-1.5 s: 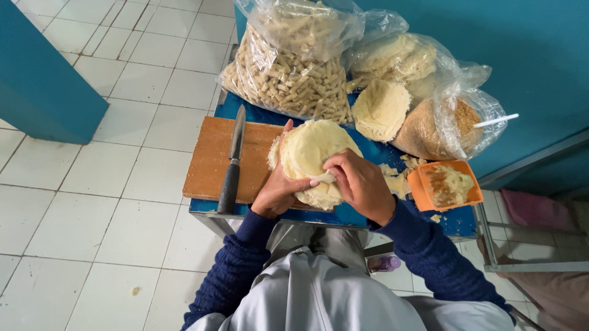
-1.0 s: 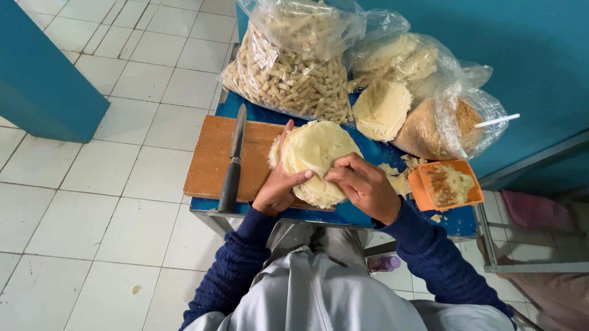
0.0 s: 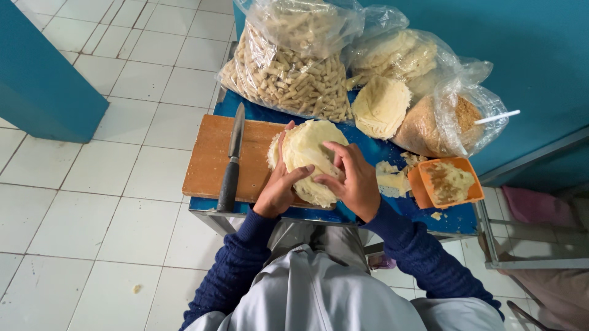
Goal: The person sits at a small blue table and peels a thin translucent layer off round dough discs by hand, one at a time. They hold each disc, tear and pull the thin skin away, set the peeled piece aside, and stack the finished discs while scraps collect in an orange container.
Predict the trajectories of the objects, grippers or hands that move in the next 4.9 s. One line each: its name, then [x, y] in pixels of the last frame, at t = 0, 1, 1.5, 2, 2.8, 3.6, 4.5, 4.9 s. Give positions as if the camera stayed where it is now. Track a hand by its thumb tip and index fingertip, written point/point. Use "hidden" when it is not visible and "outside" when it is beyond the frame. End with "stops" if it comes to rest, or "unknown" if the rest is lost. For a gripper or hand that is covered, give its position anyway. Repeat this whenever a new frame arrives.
stack of round dough wrappers: [313, 154] [312, 159] [310, 161] [307, 160] [256, 145] [247, 134] [302, 142] [304, 141]
thin round dough wrapper: hidden [333, 155] [338, 155] [355, 156] [374, 135] [310, 158] hidden hidden
left hand: [308, 170]/[292, 125] [314, 171]/[296, 140] [308, 173]/[298, 139] [299, 171]/[295, 139] [236, 160]/[237, 136] [208, 153]/[226, 130] [297, 164]/[295, 145] [316, 175]/[301, 144]
right hand: [317, 173]/[327, 145] [323, 154]/[333, 144] [347, 143]/[345, 145] [364, 136]/[358, 129] [400, 127]/[394, 122] [301, 187]/[292, 168] [314, 144]/[314, 142] [310, 150]/[314, 145]

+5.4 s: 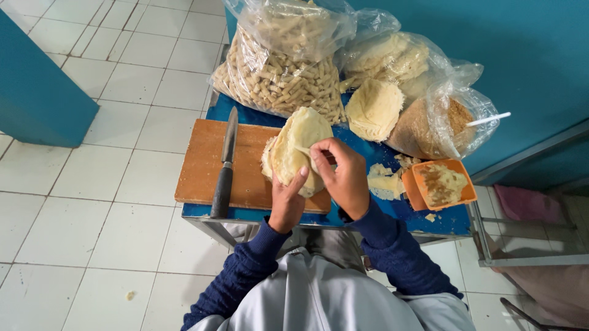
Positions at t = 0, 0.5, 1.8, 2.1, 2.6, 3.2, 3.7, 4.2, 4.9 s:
stack of round dough wrappers: [299, 149] [295, 150] [223, 136] [229, 137] [294, 142] [314, 149] [313, 150] [318, 149] [309, 148]
thin round dough wrapper: [315, 147] [320, 148] [300, 155] [302, 159] [292, 158] [281, 156] stops
left hand: [305, 173]/[288, 144] [293, 162]/[288, 143] [200, 152]/[207, 131] [206, 152]/[214, 130] [255, 149]/[281, 129] [316, 170]/[309, 145] [318, 174]/[309, 148] [314, 172]/[311, 149] [309, 170]/[301, 142]
right hand: [314, 151]/[317, 150] [337, 144]/[325, 139] [303, 172]/[294, 159] [302, 184]/[291, 168] [324, 166]/[327, 151] [330, 163]/[328, 163] [323, 164]/[324, 162] [326, 169]/[327, 169] [316, 157]/[328, 142]

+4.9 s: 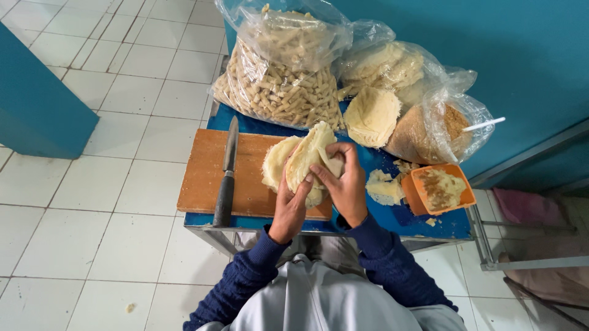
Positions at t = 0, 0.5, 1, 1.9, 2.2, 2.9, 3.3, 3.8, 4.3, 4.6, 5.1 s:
stack of round dough wrappers: [308, 155] [296, 161] [279, 164] [237, 150] [266, 149] [296, 155] [294, 159] [285, 166] [232, 159] [222, 151] [247, 148]
thin round dough wrapper: [328, 158] [334, 159] [335, 168] [304, 165] [305, 170] [305, 170] [305, 170] [305, 170] [305, 170] hidden hidden
thin round dough wrapper: hidden hidden hidden hidden hidden [312, 155] [316, 157] [327, 154] [356, 133] [301, 164] [304, 168]
left hand: [309, 177]/[300, 150] [293, 175]/[289, 156] [256, 169]/[262, 150] [206, 170]/[218, 147] [228, 168]/[249, 144] [298, 173]/[293, 151] [294, 173]/[293, 152] [278, 175]/[279, 152] [215, 175]/[213, 151] [178, 175]/[198, 145] [205, 168]/[223, 141]
right hand: [316, 164]/[327, 149] [348, 155]/[343, 143] [364, 167]/[352, 160] [296, 192]/[289, 177] [323, 172]/[315, 158] [321, 151]/[321, 153] [308, 156]/[316, 148] [344, 148]/[333, 142] [361, 134]/[355, 130] [300, 185]/[290, 172] [323, 168]/[314, 151]

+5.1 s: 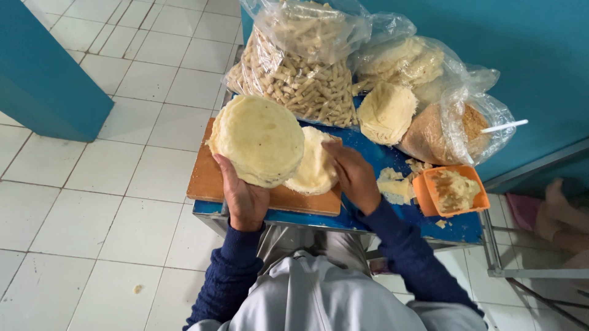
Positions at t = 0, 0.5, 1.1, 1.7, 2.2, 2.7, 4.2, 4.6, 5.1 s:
stack of round dough wrappers: [258, 140] [272, 140] [307, 148] [310, 151] [311, 150] [311, 149] [306, 154] stops
left hand: [215, 157]/[234, 131] [232, 155]/[252, 129] [279, 161]/[299, 144] [306, 167]/[307, 143] [311, 167]/[312, 161] [324, 175]/[316, 169] [309, 178]/[306, 179] [306, 180]/[304, 182] [302, 181]/[300, 181]
right hand: [333, 163]/[324, 146] [321, 173]/[320, 142] [310, 169]/[314, 159] [324, 164]/[325, 164] [330, 161]/[334, 161] [332, 162]/[337, 162] [340, 147]/[338, 147] [320, 164]/[324, 148] [345, 147]/[334, 141]

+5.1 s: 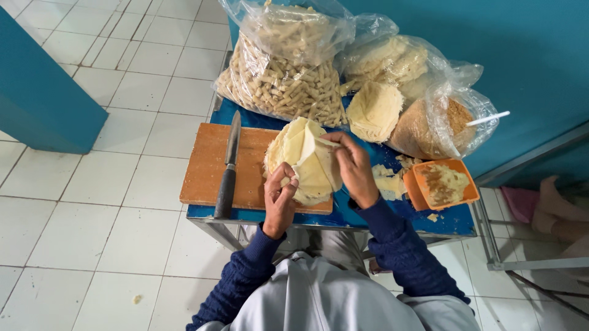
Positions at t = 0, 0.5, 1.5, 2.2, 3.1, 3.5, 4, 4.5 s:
stack of round dough wrappers: [299, 159] [299, 165] [222, 151] [240, 151] [299, 154] [295, 162] [278, 165] [222, 146]
thin round dough wrapper: [322, 154] [336, 154] [326, 112] [305, 161] hidden hidden hidden hidden
thin round dough wrapper: hidden hidden hidden hidden [315, 149] [328, 159] [348, 167] [303, 159]
left hand: [296, 182]/[294, 182] [282, 184]/[281, 180] [202, 185]/[199, 171] [223, 178]/[220, 168] [301, 174]/[286, 149] [292, 174]/[274, 146] [254, 176]/[252, 147] [207, 176]/[210, 150]
right hand: [337, 146]/[325, 141] [344, 131]/[338, 130] [332, 139]/[326, 130] [307, 168]/[301, 147] [312, 159]/[317, 144] [345, 149]/[343, 151] [379, 160]/[368, 153] [311, 177]/[295, 161]

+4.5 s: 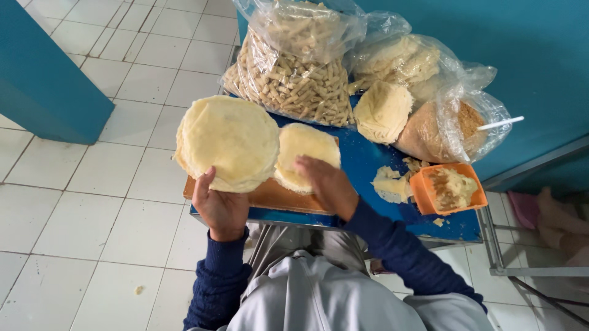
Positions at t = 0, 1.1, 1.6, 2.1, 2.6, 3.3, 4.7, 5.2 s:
stack of round dough wrappers: [227, 143] [285, 146] [319, 150] [318, 151] [302, 149] [280, 157] [299, 145] [306, 157]
thin round dough wrapper: [307, 157] [283, 155] [283, 155] [283, 155] hidden hidden hidden hidden
thin round dough wrapper: hidden hidden hidden [336, 155] [329, 155] [355, 168] hidden hidden
left hand: [211, 172]/[215, 146] [275, 170]/[271, 141] [308, 174]/[302, 145] [309, 178]/[295, 151] [306, 182]/[288, 162] [246, 177]/[256, 148] [285, 167]/[281, 143] [304, 169]/[290, 144]
right hand: [315, 176]/[300, 160] [327, 143]/[321, 134] [326, 156]/[329, 151] [351, 157]/[345, 154] [329, 162]/[328, 156] [388, 164]/[382, 159] [296, 172]/[301, 158] [328, 151]/[327, 150]

